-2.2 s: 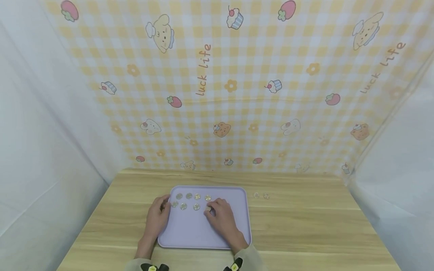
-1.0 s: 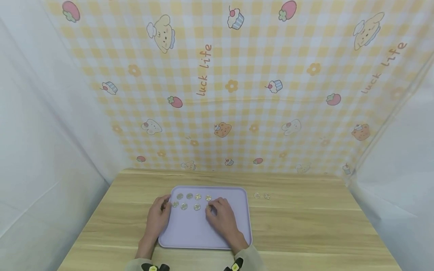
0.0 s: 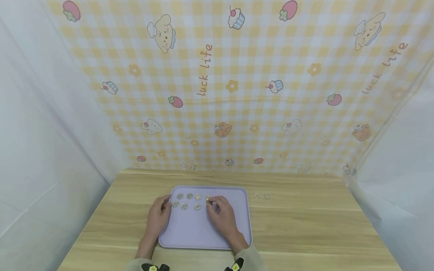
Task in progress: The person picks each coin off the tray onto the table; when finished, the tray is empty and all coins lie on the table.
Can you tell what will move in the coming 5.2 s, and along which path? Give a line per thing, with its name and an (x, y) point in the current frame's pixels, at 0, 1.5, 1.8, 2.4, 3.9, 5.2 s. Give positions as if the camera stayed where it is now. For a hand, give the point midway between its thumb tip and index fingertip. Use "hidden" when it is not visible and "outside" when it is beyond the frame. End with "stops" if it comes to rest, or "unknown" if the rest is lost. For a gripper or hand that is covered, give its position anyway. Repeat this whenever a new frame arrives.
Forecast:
small metal coin: (210, 202) (242, 187) (247, 185) (262, 185) (276, 196) (277, 197)
right hand: (205, 205) (237, 189) (244, 186) (258, 186) (276, 195) (276, 197)

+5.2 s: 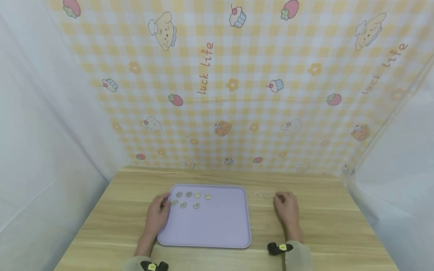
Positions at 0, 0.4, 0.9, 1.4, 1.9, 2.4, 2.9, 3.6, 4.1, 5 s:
right hand: (275, 196) (276, 195) (277, 193) (264, 192) (245, 192) (220, 197) (212, 198) (203, 201) stops

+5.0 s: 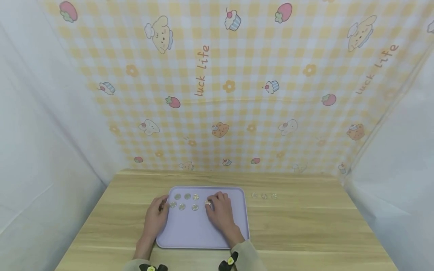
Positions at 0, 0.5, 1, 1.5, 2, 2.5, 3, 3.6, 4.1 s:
small metal coin: (208, 202) (208, 202) (207, 202) (207, 203) (206, 203) (205, 201) (213, 197) (238, 193) (255, 197)
right hand: (205, 203) (205, 203) (203, 204) (204, 205) (203, 203) (201, 203) (209, 198) (234, 195) (252, 200)

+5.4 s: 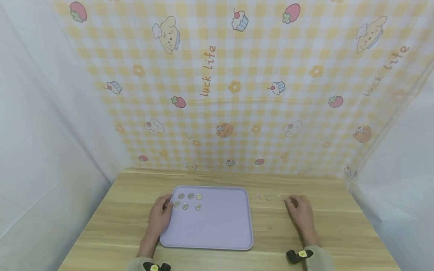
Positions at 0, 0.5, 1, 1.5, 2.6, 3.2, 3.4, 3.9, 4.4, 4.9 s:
right hand: (287, 199) (287, 199) (289, 198) (277, 194) (220, 196) (198, 205) (197, 205) (195, 209) stops

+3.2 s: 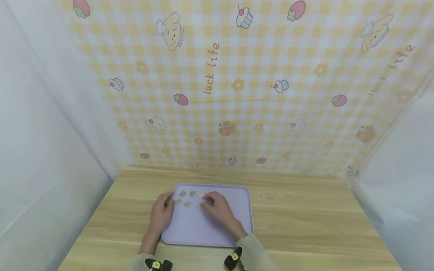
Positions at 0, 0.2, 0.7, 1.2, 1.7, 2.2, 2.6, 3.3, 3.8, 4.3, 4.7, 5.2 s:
small metal coin: (199, 205) (199, 205) (200, 205) (200, 206) (201, 206) (201, 205) (201, 205) (200, 212) (202, 211) (204, 210) (214, 202) (239, 196)
right hand: (200, 203) (199, 203) (196, 206) (195, 206) (196, 206) (197, 208) (197, 208) (197, 217) (199, 215) (202, 212) (211, 204) (235, 196)

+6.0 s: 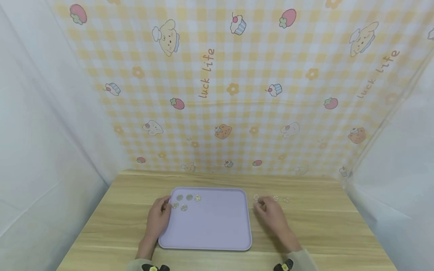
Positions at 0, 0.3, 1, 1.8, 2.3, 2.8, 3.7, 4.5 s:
right hand: (255, 205) (254, 209) (254, 210) (249, 205) (227, 194) (197, 198) stops

